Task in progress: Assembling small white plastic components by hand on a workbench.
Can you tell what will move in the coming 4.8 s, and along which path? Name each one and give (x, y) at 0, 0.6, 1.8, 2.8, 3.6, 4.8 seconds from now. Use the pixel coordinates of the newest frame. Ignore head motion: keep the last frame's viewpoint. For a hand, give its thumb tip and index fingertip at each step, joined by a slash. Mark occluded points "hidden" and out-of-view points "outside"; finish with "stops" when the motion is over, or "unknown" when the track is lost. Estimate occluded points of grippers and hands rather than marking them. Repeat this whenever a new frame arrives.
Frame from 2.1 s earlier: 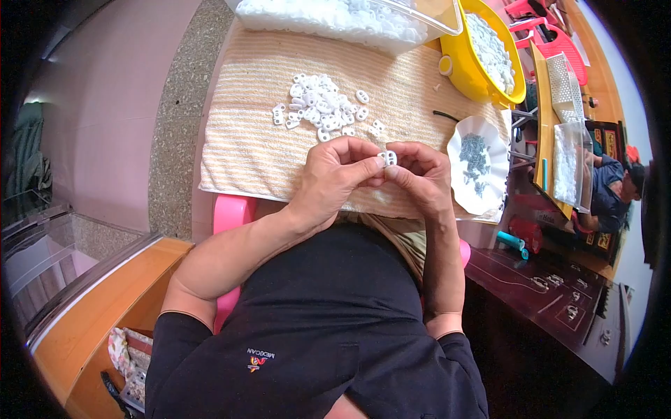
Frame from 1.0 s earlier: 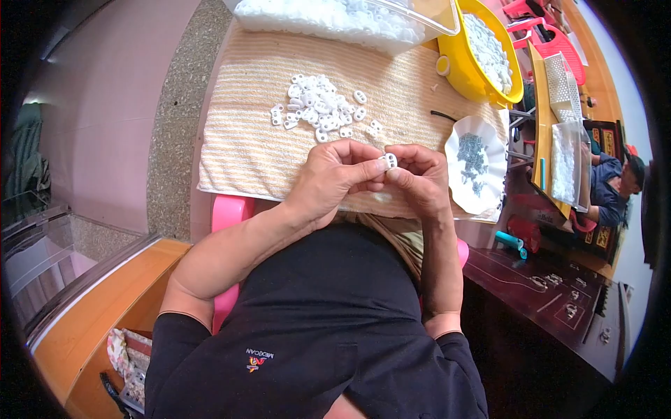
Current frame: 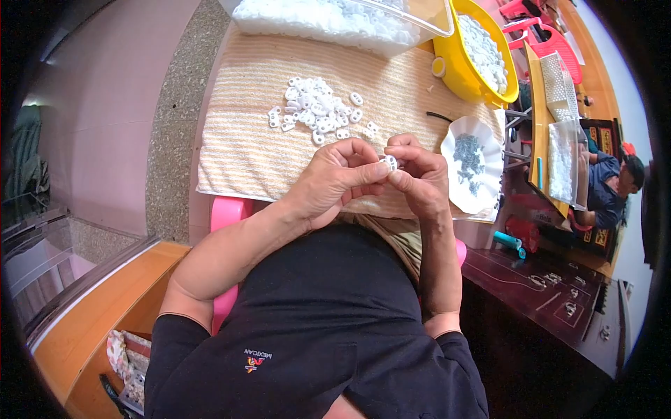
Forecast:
small white plastic plunger: (372, 127) (372, 127) (372, 127) hidden (383, 164) (388, 173)
right hand: (390, 179)/(388, 152) (387, 189)/(388, 158) (502, 77)/(513, 70) (382, 135)/(381, 129) (388, 171)/(384, 164) (463, 181)/(465, 169)

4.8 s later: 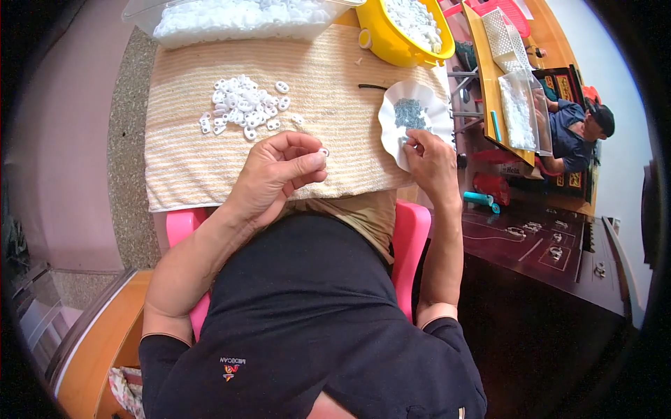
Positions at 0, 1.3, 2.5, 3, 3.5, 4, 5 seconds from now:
tiny metal spring: (406, 140) (336, 156) (327, 147) (326, 147) (326, 147) stops
right hand: (412, 146)/(411, 134) (341, 156)/(340, 152) (332, 147)/(327, 143) unknown

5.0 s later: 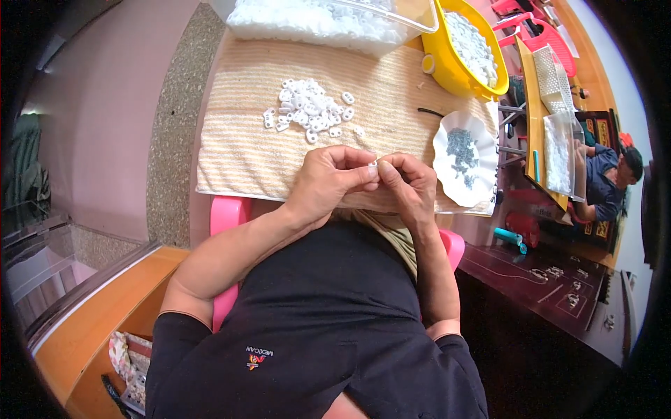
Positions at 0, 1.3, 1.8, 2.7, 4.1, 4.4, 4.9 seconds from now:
white oval plastic housing: (347, 114) hidden (347, 121) hidden (381, 136) (382, 143) (380, 147)
small white plastic plunger: (373, 164) (363, 143) (362, 143) (362, 142) (362, 143) stops
tiny metal spring: (377, 161) (371, 140) (370, 141) (371, 141) (370, 142) (372, 147) (372, 148)
left hand: (373, 168)/(375, 161) (360, 149)/(360, 139) (360, 148)/(360, 139) (359, 148)/(359, 140) (360, 146)/(361, 140) (361, 149)/(361, 143) (364, 151)/(363, 145)
right hand: (382, 166)/(378, 169) (353, 123)/(356, 111) (356, 134)/(354, 114) (375, 128)/(373, 116) (385, 145)/(383, 127) (383, 153)/(382, 133) (383, 157)/(379, 136)

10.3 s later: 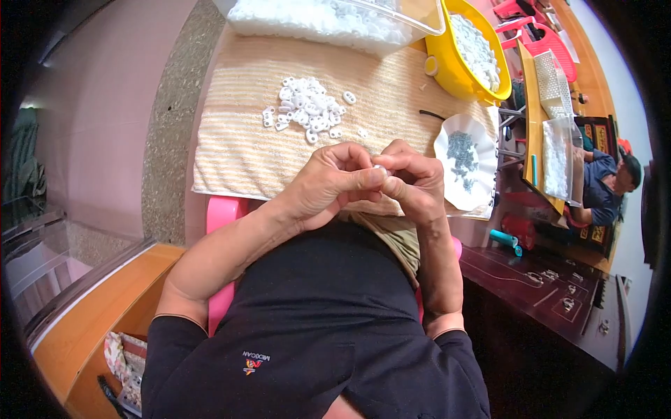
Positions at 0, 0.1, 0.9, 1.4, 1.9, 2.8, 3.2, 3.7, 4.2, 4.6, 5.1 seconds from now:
white oval plastic housing: (349, 97) (349, 97) (349, 97) (361, 101) (376, 116) stops
small white plastic plunger: (362, 133) (362, 133) (362, 133) (362, 133) (362, 133) (365, 143) (367, 147) (378, 163) (381, 170) (377, 168) hidden
left hand: (376, 170)/(370, 171) (374, 167)/(368, 168) (372, 158)/(372, 161) (372, 158)/(372, 159) (387, 181)/(383, 181) (382, 172)/(379, 172) (360, 145)/(363, 148) (372, 165)/(374, 159) (377, 175)/(383, 163) (375, 173)/(379, 161) unknown
right hand: (381, 182)/(377, 160) (377, 180)/(372, 158) (473, 71)/(482, 61) (351, 103)/(352, 98) (372, 122)/(375, 114) (376, 139)/(376, 128) (374, 153)/(372, 149) (385, 167)/(380, 157) (415, 175)/(417, 165) (468, 179)/(471, 172) (458, 178)/(462, 170)

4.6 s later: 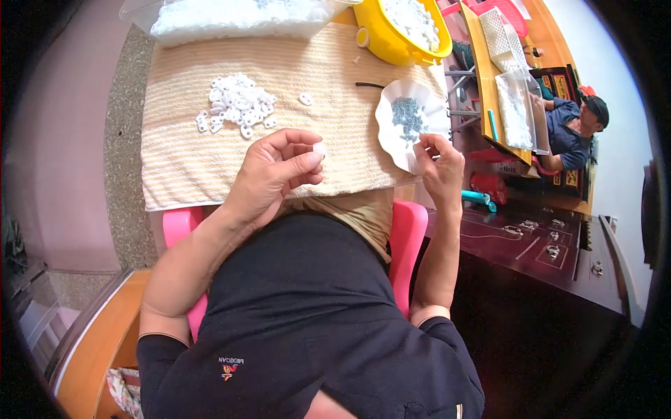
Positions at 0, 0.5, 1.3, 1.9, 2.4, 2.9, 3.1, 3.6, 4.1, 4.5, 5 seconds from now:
small white plastic plunger: (319, 150) hidden hidden (322, 154) (332, 155) (323, 156) (324, 155) (324, 150) (325, 153) hidden hidden
tiny metal spring: hidden hidden (400, 146) (401, 138) (333, 147) (325, 147) (326, 147) (327, 147) (327, 149) hidden hidden
right hand: (421, 144)/(424, 136) (411, 144)/(414, 136) (408, 149)/(405, 142) (404, 142)/(402, 137) (339, 150)/(334, 141) (333, 152)/(325, 145) (332, 149)/(326, 146) (330, 150)/(328, 146) (335, 152)/(330, 150) (333, 150)/(326, 154) (333, 145)/(328, 151)

